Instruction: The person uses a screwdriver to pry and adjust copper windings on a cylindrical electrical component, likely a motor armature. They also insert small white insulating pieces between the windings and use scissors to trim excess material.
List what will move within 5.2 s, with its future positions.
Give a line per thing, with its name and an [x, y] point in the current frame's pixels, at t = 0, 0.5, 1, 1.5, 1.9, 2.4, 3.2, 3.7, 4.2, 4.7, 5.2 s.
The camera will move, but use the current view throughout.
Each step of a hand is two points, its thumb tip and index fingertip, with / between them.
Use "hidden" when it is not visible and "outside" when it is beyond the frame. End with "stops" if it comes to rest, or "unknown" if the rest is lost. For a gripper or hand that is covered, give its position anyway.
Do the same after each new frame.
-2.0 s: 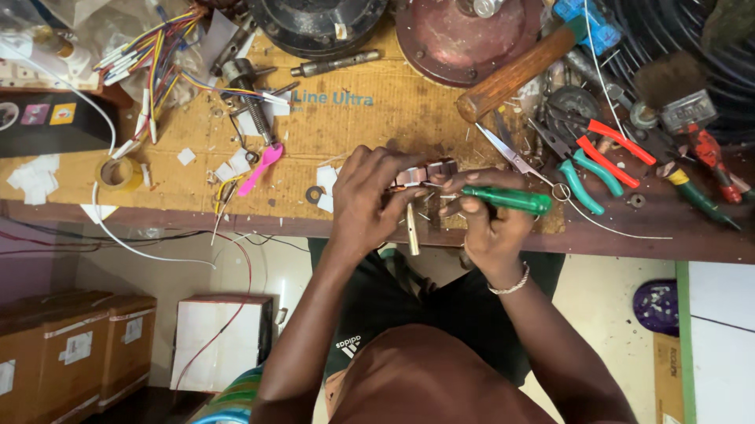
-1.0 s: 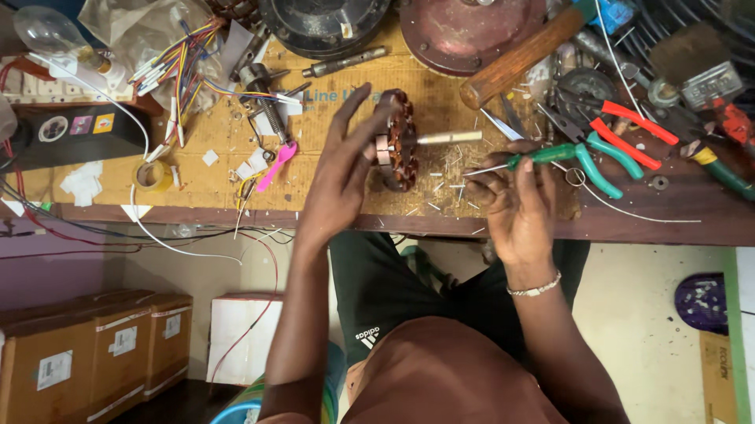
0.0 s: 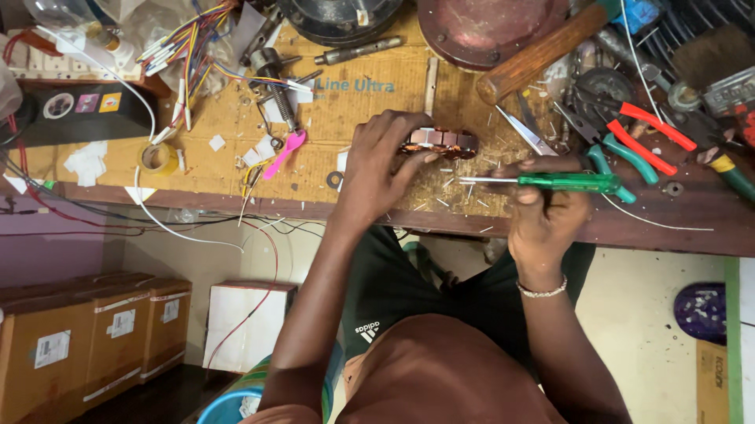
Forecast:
copper-wound motor stator with shaft: [434, 140] [426, 163] [430, 173] [425, 168] [425, 168] [420, 171] [425, 188] [417, 187] [417, 189] [423, 183] [476, 196]
green-handled screwdriver: [539, 181] [528, 173] [527, 181] [506, 181] [493, 202] [491, 199] [601, 193] [494, 241] [451, 216] [453, 213] [335, 328]
left hand: [433, 157]/[423, 119] [420, 182]/[417, 145] [428, 189]/[428, 155] [436, 189]/[432, 150] [429, 183]/[428, 151] [424, 186]/[420, 153] [412, 203]/[417, 173] [409, 201]/[403, 177] [417, 204]/[408, 181] [415, 202]/[423, 167] [476, 255]/[491, 246]
right hand: [527, 188]/[529, 169] [508, 183]/[524, 154] [503, 188]/[518, 166] [478, 185]/[492, 166] [466, 193]/[473, 183] [464, 196]/[469, 186] [604, 202]/[622, 164] [490, 254]/[493, 221] [476, 240]/[456, 207] [466, 231]/[462, 211] [393, 333]/[374, 318]

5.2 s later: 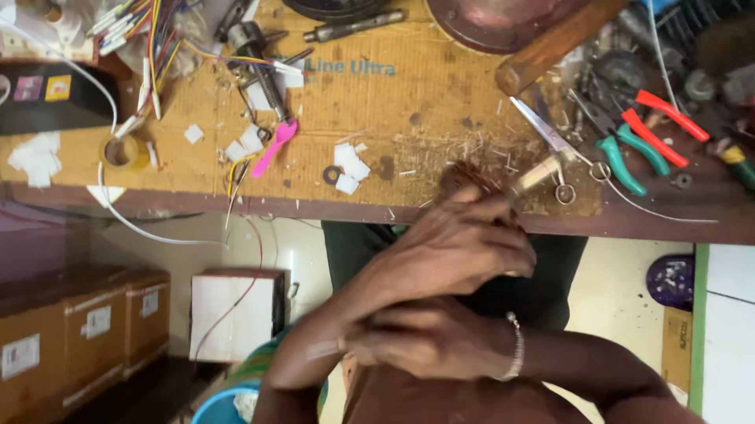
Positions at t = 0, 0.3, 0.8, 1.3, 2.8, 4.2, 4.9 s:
copper-wound motor stator with shaft: [484, 198] [479, 198] [445, 186] [443, 200] [441, 211] [457, 166] [455, 174]
green-handled screwdriver: [340, 346] [623, 250] [593, 227] [514, 242] [461, 229] [490, 182] [490, 185]
left hand: [485, 261]/[501, 252] [487, 225]/[507, 213] [441, 200]/[426, 151] [432, 218]/[430, 184] [435, 223]/[457, 210] [454, 186]/[456, 148] [455, 191]/[456, 155]
right hand: [400, 347]/[380, 334] [643, 267]/[612, 240] [617, 220]/[585, 214] [525, 242]/[511, 225] [496, 250]/[480, 221] [527, 203]/[508, 175] [532, 195]/[508, 177]

